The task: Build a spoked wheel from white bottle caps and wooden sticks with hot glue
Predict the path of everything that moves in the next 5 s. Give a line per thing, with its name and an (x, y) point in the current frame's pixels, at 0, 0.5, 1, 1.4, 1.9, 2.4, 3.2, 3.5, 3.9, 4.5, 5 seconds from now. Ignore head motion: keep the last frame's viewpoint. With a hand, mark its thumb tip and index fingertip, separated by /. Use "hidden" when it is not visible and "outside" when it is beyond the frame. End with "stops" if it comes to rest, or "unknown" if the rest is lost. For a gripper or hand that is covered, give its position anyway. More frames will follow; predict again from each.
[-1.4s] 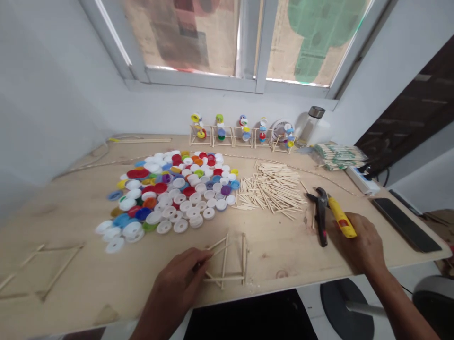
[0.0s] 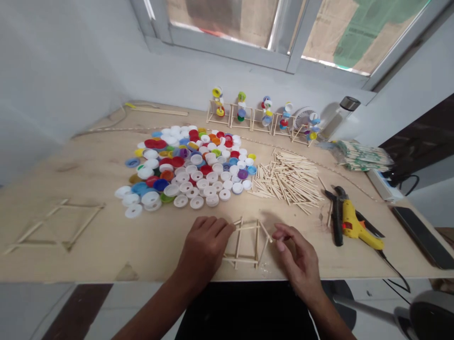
wooden stick triangle: (233, 237) (234, 236) (235, 236) (234, 236) (235, 236) (208, 238) stops
left hand: (229, 230)/(235, 233) (232, 229)/(236, 230) (235, 228)/(237, 229) (235, 227)/(237, 229) (232, 228)/(236, 228) (255, 227)/(254, 231) stops
right hand: (280, 243)/(276, 229) (268, 249)/(266, 230) stops

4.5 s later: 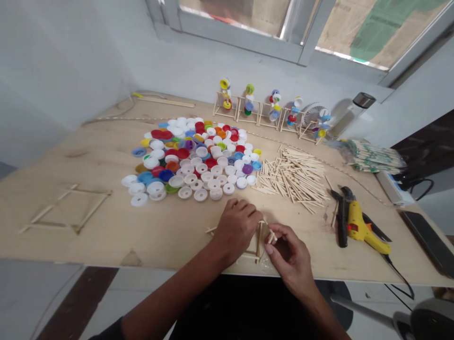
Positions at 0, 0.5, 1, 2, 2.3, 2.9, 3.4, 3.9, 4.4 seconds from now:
wooden stick triangle: (211, 230) (210, 231) (210, 230) (231, 236) stops
left hand: (260, 222)/(259, 225) (259, 221)/(259, 226) (259, 222)/(259, 226) (206, 234)/(209, 228) (206, 235)/(210, 229) (209, 236)/(213, 227) (212, 235)/(216, 224) (221, 225)/(227, 215) (222, 227)/(229, 217)

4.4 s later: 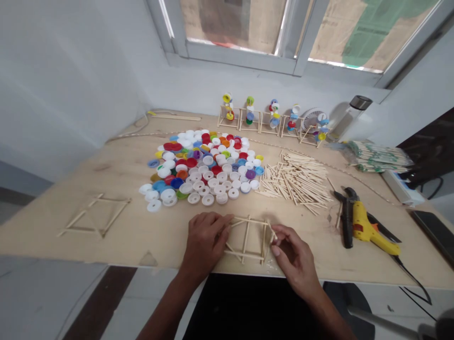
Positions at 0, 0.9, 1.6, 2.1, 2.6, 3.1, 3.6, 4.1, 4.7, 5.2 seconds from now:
wooden stick triangle: (238, 237) (238, 237) (237, 237) (235, 238) (234, 237) (235, 237) (236, 238) (236, 237) (233, 237) (229, 236)
left hand: (227, 228)/(234, 219) (228, 228)/(234, 221) (221, 227)/(227, 217) (210, 239)/(216, 229) (212, 238)/(213, 234) (213, 237)/(213, 238) (213, 236)/(213, 238) (213, 236)/(213, 238) (210, 235)/(210, 236) (206, 233)/(206, 235)

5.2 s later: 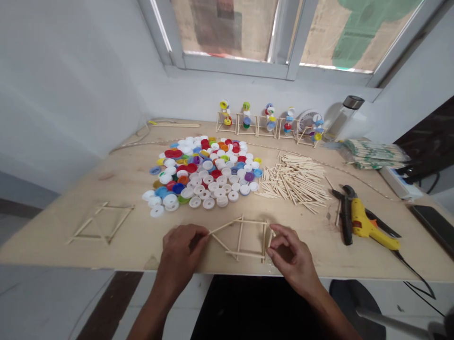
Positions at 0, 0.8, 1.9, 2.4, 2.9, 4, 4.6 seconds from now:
left hand: (208, 235)/(207, 237) (205, 234)/(203, 237) (201, 235)/(200, 232) (196, 233)/(196, 229) (199, 235)/(198, 235) (204, 238)/(201, 236) (202, 239)/(200, 236)
right hand: (271, 250)/(271, 228) (271, 250)/(271, 228) (270, 251)/(271, 227) (299, 241)/(299, 224) (300, 241)/(298, 226) (300, 243)/(297, 226) (373, 249)/(369, 236)

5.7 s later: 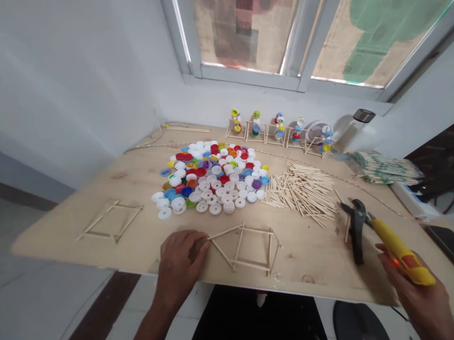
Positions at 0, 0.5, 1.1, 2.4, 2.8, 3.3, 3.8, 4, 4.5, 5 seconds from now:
yellow hot glue gun: hidden hidden (312, 296) (281, 295) (282, 296) (273, 297) (265, 300) (262, 301) (260, 300) (258, 300)
wooden stick triangle: (228, 245) (228, 245) (228, 243) (226, 241) (220, 241) (220, 241) (225, 248) stops
left hand: (207, 243)/(205, 239) (205, 241)/(207, 242) (205, 241)/(203, 239) (216, 237)/(206, 235) (212, 237)/(203, 230) (213, 241)/(207, 231) (216, 250)/(213, 240) stops

